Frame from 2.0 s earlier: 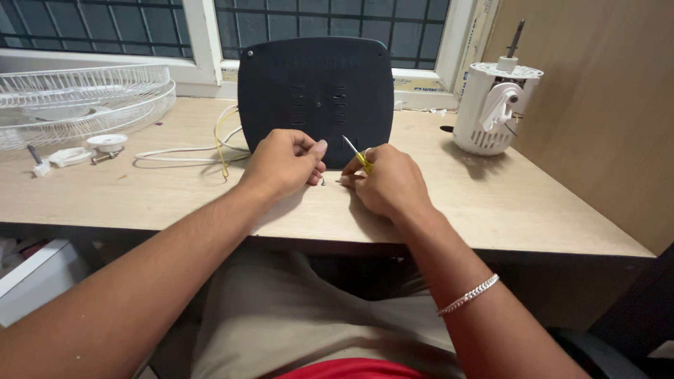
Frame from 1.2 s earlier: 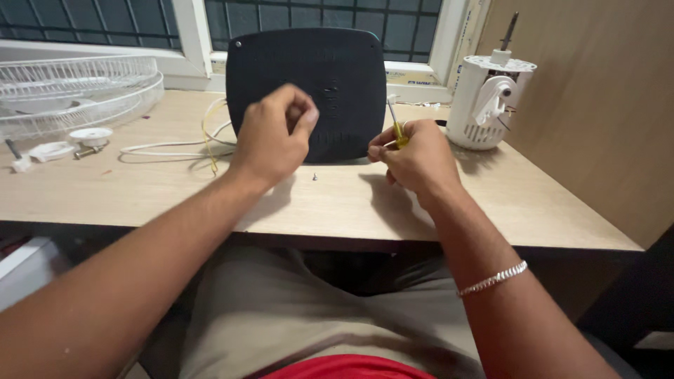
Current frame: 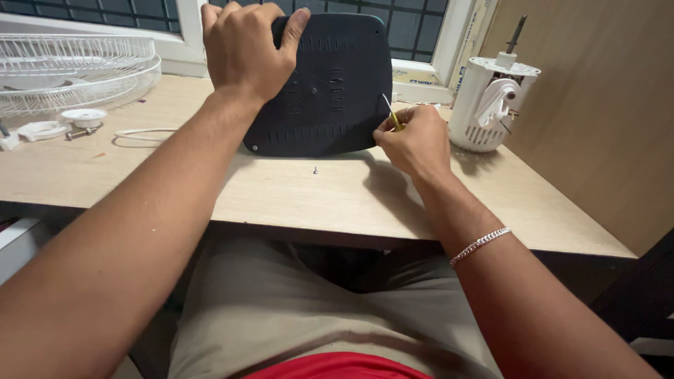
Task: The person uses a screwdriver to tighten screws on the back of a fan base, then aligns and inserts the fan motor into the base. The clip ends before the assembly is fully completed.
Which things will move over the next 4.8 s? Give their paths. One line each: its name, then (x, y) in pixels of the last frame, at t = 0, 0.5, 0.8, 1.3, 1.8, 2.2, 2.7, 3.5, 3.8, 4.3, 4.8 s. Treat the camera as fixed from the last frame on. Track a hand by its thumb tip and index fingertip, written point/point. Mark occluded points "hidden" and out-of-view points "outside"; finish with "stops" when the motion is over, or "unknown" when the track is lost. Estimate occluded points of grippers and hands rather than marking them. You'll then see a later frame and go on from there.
black fan base: (313, 87) (311, 87) (311, 85) (309, 83) (296, 80) (303, 81) (328, 75) (340, 79) (339, 79) (337, 82) (329, 82)
small silver screw: (315, 171) (315, 171) (315, 171) (315, 171) (315, 171) (315, 171) (315, 171) (313, 170) (289, 156) (167, 140) (125, 140)
left hand: (302, 16)/(279, 30) (299, 14)/(276, 24) (298, 14)/(274, 22) (297, 31)/(281, 17) (381, 130)/(363, 139) (384, 123)/(361, 140) (378, 118)/(364, 145) (315, 168)/(315, 166) (285, 159)/(286, 154) (168, 144)/(164, 136) (217, 127)/(217, 123)
right hand: (381, 136)/(383, 135) (373, 133)/(382, 136) (371, 125)/(377, 123) (368, 130)/(368, 133) (370, 131)/(369, 136) (371, 125)/(367, 139) (393, 124)/(391, 130) (402, 131)/(405, 130) (401, 134)/(405, 132) (397, 128)/(399, 134) (387, 125)/(391, 138)

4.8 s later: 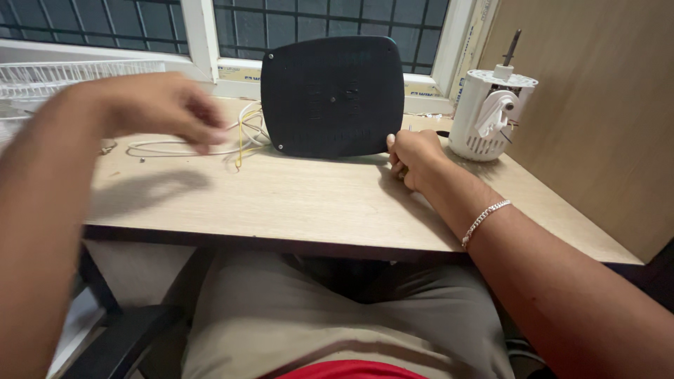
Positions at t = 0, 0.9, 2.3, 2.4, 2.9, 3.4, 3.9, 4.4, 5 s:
black fan base: (332, 98) (320, 85) (330, 70) (331, 72) stops
yellow screwdriver: hidden (393, 124) (364, 124) (366, 126) (363, 136) (365, 138) (372, 136) (365, 138) (367, 141)
left hand: (224, 144)/(224, 140) (338, 105)/(346, 125) (336, 106)/(334, 111) (337, 108)/(335, 112) (338, 110)/(337, 113) (339, 112)/(337, 114) stops
right hand: (389, 138)/(393, 151) (362, 131)/(371, 133) (365, 117)/(372, 122) (364, 125)/(375, 127) (368, 130)/(369, 131) (363, 133)/(370, 134) (358, 135)/(374, 127) (357, 129)/(363, 135) (365, 146)/(362, 136)

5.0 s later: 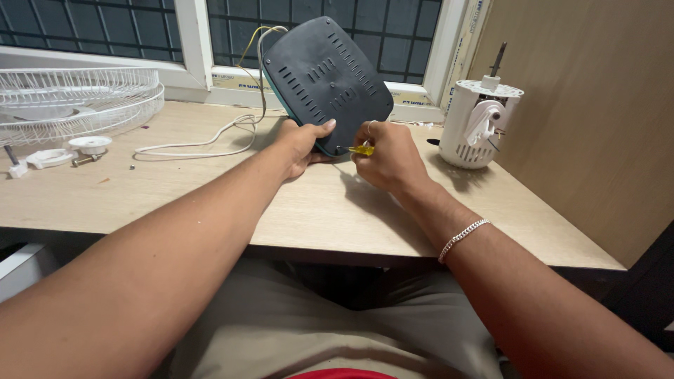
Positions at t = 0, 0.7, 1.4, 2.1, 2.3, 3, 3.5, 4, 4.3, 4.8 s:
black fan base: (327, 85) (337, 96) (321, 99) (290, 116) (300, 122) (306, 120) stops
yellow screwdriver: (360, 149) (377, 162) (375, 175) (335, 196) (347, 204) (355, 200) (356, 204) (355, 202) (349, 204) (347, 202)
small silver screw: (338, 148) (351, 159) (345, 167) (310, 190) (319, 197) stops
left hand: (333, 122)/(333, 126) (346, 132)/(343, 136) (337, 142)/(324, 145) (302, 161)/(303, 163) (309, 170)/(308, 168) (313, 168)/(313, 166) stops
right hand: (358, 154)/(356, 144) (368, 161)/(370, 157) (361, 186)/(368, 170) (334, 205)/(331, 191) (339, 212)/(338, 197) (334, 200)/(343, 195) (332, 197)/(345, 197) (333, 201)/(344, 198) (339, 214)/(338, 195) (335, 213)/(341, 194)

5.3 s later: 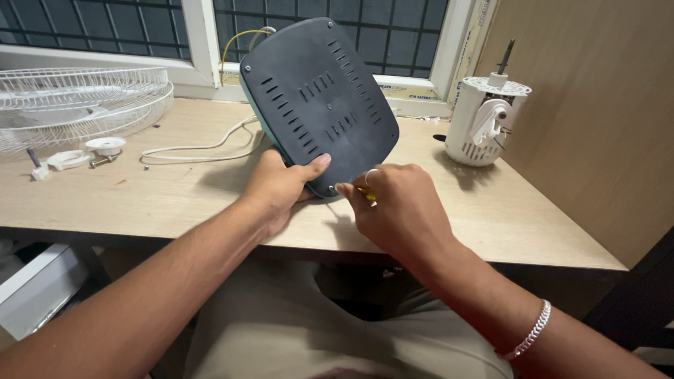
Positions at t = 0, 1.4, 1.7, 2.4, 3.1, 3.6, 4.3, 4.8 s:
right hand: (342, 190)/(352, 190) (346, 204)/(348, 189) (341, 193)/(350, 188) (343, 192)/(346, 184) (361, 199)/(359, 187) (353, 200)/(356, 187) (347, 184)/(360, 193) (346, 198)/(345, 186)

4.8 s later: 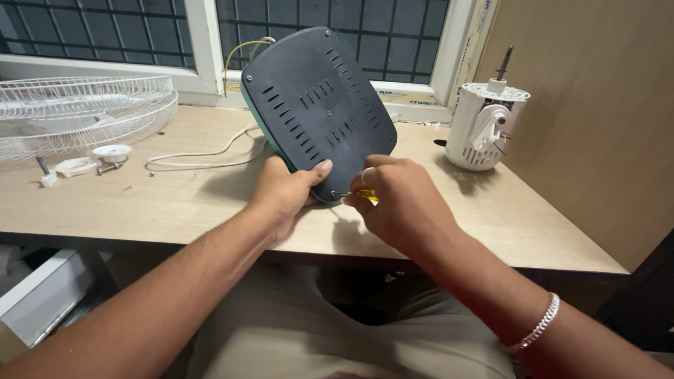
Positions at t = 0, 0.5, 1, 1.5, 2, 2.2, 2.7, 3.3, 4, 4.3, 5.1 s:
black fan base: (319, 113) (318, 115) (321, 115) (319, 114) (322, 116) (324, 115) (330, 119) (286, 111) stops
yellow screwdriver: (364, 194) (355, 194) (359, 197) (353, 191) (385, 158) (404, 161) (404, 172) (387, 179) (380, 185) (373, 184) (381, 172)
small silver screw: (333, 193) (330, 192) (333, 193) (333, 191) (237, 169) stops
small silver screw: (152, 175) (152, 175) (152, 175) (152, 175) (152, 175) (152, 175) (152, 175) (161, 173) (169, 171) (173, 154) (351, 180)
left hand: (327, 163)/(325, 161) (325, 162)/(325, 161) (327, 164)/(327, 162) (327, 162)/(323, 161) (325, 156)/(325, 160) (322, 152)/(319, 159) (322, 168)/(303, 148) (245, 149)/(244, 135) (167, 177)/(152, 171) (177, 156)/(164, 154) (349, 172)/(350, 173)
right hand: (350, 203)/(349, 191) (348, 190)/(363, 192) (348, 206)/(351, 196) (344, 193)/(357, 198) (368, 160)/(383, 183) (384, 159)/(394, 180) (386, 174)/(406, 160) (372, 186)/(380, 185) (375, 192)/(378, 191) (368, 192)/(370, 190) (355, 183)/(352, 182)

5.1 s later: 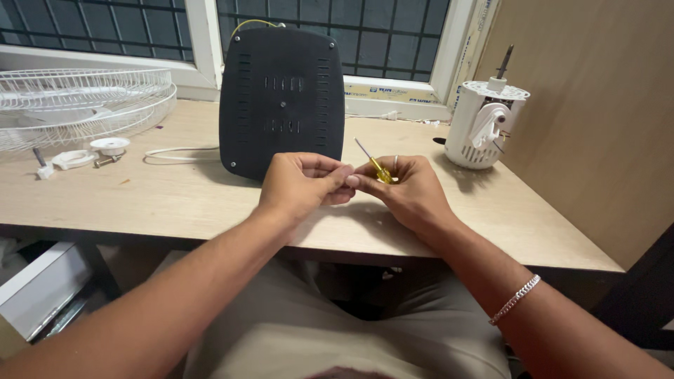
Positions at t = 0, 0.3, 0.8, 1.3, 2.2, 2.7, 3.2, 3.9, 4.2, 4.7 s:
black fan base: (282, 105) (282, 105) (282, 105) (284, 106) (318, 107) (336, 113) (340, 113) (338, 114) (340, 115) (366, 128)
yellow screwdriver: (379, 169) (375, 171) (380, 169) (382, 163) (380, 167) (360, 179) (361, 178) (355, 183) (361, 180) (369, 170)
small silver screw: (350, 176) (350, 178) (354, 170) (353, 169) (351, 175) (338, 194) (336, 192) stops
left hand: (348, 169)/(348, 171) (348, 170)/(344, 166) (325, 151)/(312, 150) (269, 153)/(233, 160) (304, 153)/(299, 151) (308, 157)/(305, 151) (311, 159)/(305, 153) (311, 158)/(301, 158) (316, 159)/(301, 159) (321, 159)/(309, 154)
right hand: (354, 181)/(351, 179) (353, 181)/(352, 176) (356, 173)/(355, 175) (361, 170)/(356, 173) (358, 168)/(355, 175) (342, 193)/(347, 195) (338, 193)/(345, 201) (341, 193)/(348, 187) (347, 189)/(352, 186) (361, 180)/(369, 175)

